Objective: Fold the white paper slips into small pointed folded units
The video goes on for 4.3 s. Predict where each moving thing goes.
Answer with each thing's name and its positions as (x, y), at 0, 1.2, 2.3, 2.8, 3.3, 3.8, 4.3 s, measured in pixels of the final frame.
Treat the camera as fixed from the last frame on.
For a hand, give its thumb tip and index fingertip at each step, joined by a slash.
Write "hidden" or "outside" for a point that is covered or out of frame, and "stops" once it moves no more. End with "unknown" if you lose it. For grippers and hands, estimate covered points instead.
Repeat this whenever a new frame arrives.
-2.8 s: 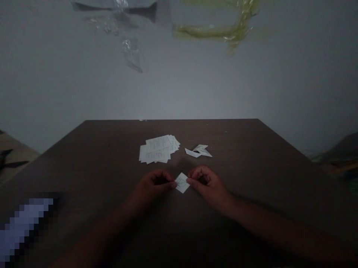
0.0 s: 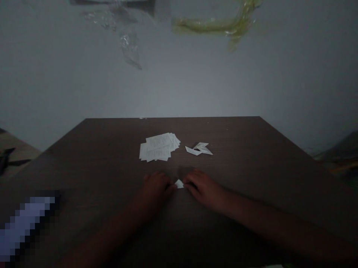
white folded paper boat: (179, 184) (183, 182) (183, 184) (183, 186) (182, 179) (185, 188) (183, 187)
left hand: (173, 186)/(172, 192) (177, 184)/(182, 187) (178, 184)/(179, 186) (180, 186)/(179, 191) (179, 181)/(177, 187) (182, 193)/(182, 195) (177, 194)/(180, 191)
right hand: (186, 185)/(184, 189) (183, 183)/(183, 183) (184, 179)/(187, 181) (182, 182)/(184, 185) (178, 185)/(184, 187) (181, 181)/(186, 187) (182, 182)/(182, 188)

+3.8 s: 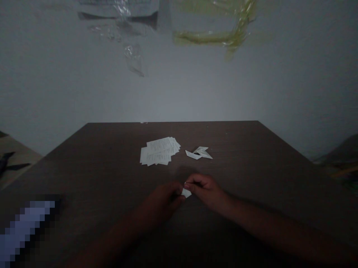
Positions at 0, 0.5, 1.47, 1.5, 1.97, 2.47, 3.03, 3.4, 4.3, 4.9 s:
white folded paper boat: (186, 192) (183, 191) (183, 187) (183, 187) (185, 186) (182, 185) (181, 185) (181, 189) (183, 187) (182, 194)
left hand: (182, 197)/(182, 199) (178, 198)/(180, 195) (182, 191)/(182, 185) (182, 191)/(182, 184) (185, 192)/(184, 184) (182, 186)/(180, 185) (183, 185)/(178, 186) (180, 186)/(173, 188) (182, 191)/(182, 188) (180, 191)/(179, 195)
right hand: (181, 185)/(186, 190) (183, 185)/(183, 192) (183, 187)/(177, 183) (184, 186)/(177, 182) (184, 185)/(183, 183) (182, 188)/(182, 186) (178, 196)/(183, 187) (177, 195)/(186, 190) (179, 189)/(187, 192) (182, 192)/(185, 197)

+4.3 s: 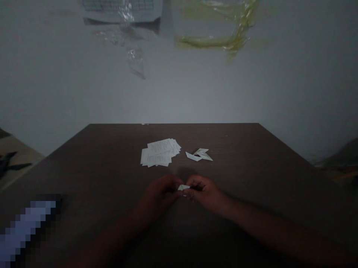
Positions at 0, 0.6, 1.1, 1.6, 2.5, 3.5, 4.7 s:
white folded paper boat: (183, 188) (182, 196) (182, 194) (182, 181) (184, 186) (182, 198) (182, 200)
left hand: (182, 192)/(183, 190) (180, 192)/(179, 196) (179, 188)/(177, 192) (173, 179)/(169, 182) (180, 187)/(177, 189) (178, 206)/(186, 199) (174, 205)/(185, 197)
right hand: (179, 191)/(187, 194) (182, 193)/(185, 199) (183, 190)/(187, 195) (186, 182)/(194, 183) (182, 188)/(188, 180) (184, 194)/(183, 194) (184, 212)/(179, 191)

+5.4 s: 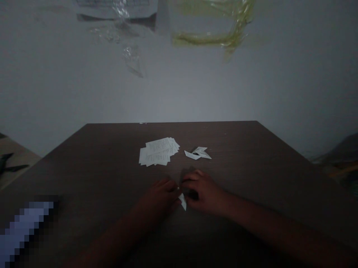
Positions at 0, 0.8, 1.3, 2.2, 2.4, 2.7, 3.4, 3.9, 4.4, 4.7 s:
white folded paper boat: (182, 199) (184, 193) (184, 191) (184, 190) (182, 190) (182, 190) (179, 184) (194, 161) stops
pile of white paper slips: (158, 152) (158, 152) (158, 152) (158, 152) (158, 152) (158, 152) (158, 152) (158, 152) (163, 157) (165, 158)
left hand: (175, 198)/(181, 196) (173, 203)/(186, 201) (173, 201)/(184, 203) (171, 194)/(183, 194) (170, 193)/(181, 191) (171, 193)/(178, 194) (172, 188)/(180, 179) (158, 171)/(158, 161) (158, 173)/(162, 167) (160, 173)/(162, 161)
right hand: (185, 200)/(179, 192) (190, 187)/(187, 188) (188, 194)/(187, 195) (186, 192)/(185, 189) (186, 191)/(184, 190) (186, 190)/(184, 191) (189, 184)/(185, 188) (199, 168)/(197, 160) (190, 184)/(183, 175) (185, 200)/(174, 185)

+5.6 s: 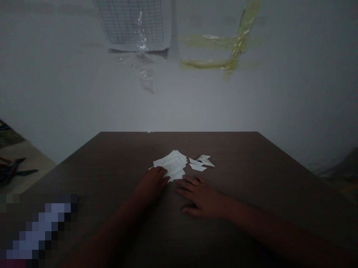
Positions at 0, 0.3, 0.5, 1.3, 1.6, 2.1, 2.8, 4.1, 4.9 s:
white printed paper slip: (167, 165) (165, 160) (165, 158) (188, 184) (192, 190) (189, 192) stops
pile of white paper slips: (171, 165) (171, 167) (164, 158) stops
left hand: (166, 177)/(168, 175) (161, 174)/(165, 175) (158, 170)/(162, 172) (180, 202)/(185, 202) (181, 211)/(187, 200) (177, 200)/(186, 196) (178, 197)/(183, 194) stops
right hand: (182, 213)/(172, 192) (175, 208)/(169, 187) (168, 200)/(166, 179) (197, 183)/(195, 182) (202, 179)/(201, 178) (200, 198)/(190, 198) (194, 203)/(185, 202) (191, 218)/(181, 205) (193, 213)/(183, 200)

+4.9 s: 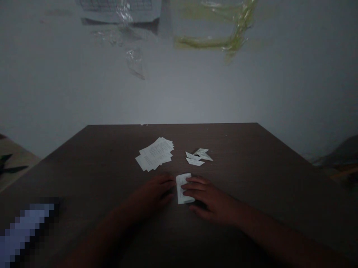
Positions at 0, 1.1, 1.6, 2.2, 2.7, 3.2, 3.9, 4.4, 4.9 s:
left hand: (171, 195)/(179, 189) (170, 194)/(180, 190) (171, 194)/(181, 191) (173, 194)/(178, 191) (176, 195)/(182, 186) (176, 195)/(182, 184) (174, 194)/(182, 182) (178, 201)/(185, 193) (178, 200)/(188, 191)
right hand: (189, 210)/(179, 197) (187, 213)/(180, 198) (188, 213)/(179, 199) (188, 213)/(179, 201) (189, 207)/(179, 199) (191, 180)/(185, 180) (193, 199)/(186, 181) (193, 191)/(192, 185) (195, 178)/(196, 178)

